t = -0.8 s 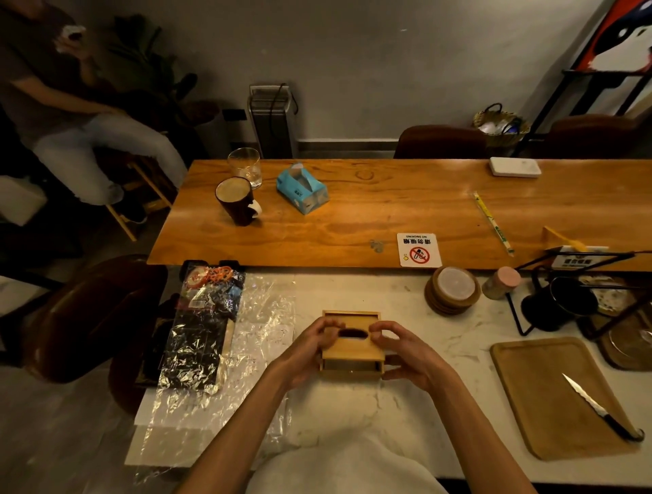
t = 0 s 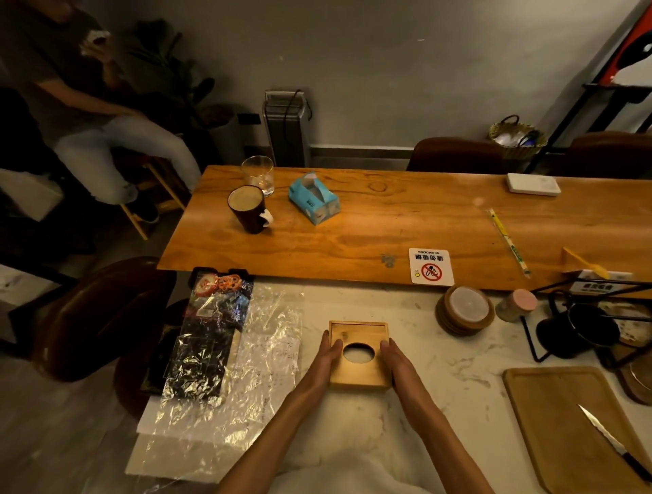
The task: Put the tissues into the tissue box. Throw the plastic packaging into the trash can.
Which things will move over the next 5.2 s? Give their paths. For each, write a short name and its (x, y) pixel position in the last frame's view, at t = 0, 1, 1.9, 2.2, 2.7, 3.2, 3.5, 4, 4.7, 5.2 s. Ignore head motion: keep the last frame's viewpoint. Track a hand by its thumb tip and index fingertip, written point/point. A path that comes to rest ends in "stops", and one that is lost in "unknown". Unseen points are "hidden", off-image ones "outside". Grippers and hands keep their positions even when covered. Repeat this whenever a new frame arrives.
wooden tissue box: (359, 355) (355, 308) stops
clear plastic packaging: (229, 377) (229, 377) (217, 387) (250, 393) (289, 262) outside hidden hidden hidden outside
left hand: (348, 333)/(332, 327) (304, 302)/(307, 290) (186, 360)/(190, 352) (213, 367)/(221, 346) (164, 244)/(120, 167) outside unknown
right hand: (381, 336)/(383, 334) (401, 319)/(397, 312) (293, 383)/(294, 389) (326, 383)/(329, 376) (413, 231)/(426, 170) (9, 181)/(4, 122) unknown

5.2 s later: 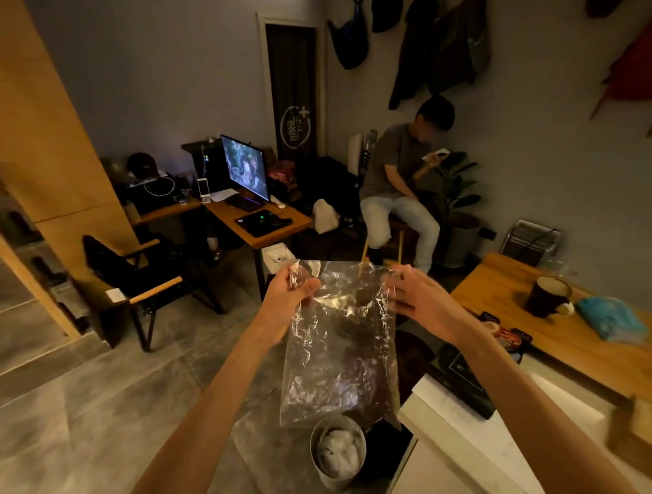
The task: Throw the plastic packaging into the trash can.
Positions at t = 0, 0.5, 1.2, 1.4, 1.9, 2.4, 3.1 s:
clear plastic packaging: (341, 341) (349, 335) (359, 367) (351, 378) (312, 402) (326, 424) (336, 435)
left hand: (319, 280)/(312, 275) (326, 324)/(309, 280) (337, 364)/(337, 339) (325, 378)/(323, 357) (289, 390)/(287, 378) (306, 429)/(307, 417) (325, 444)/(319, 437)
right hand: (400, 272)/(387, 271) (387, 300)/(402, 279) (391, 356)/(386, 347) (379, 360)/(374, 357) (334, 392)/(341, 389) (341, 429)/(344, 426) (332, 451)/(340, 436)

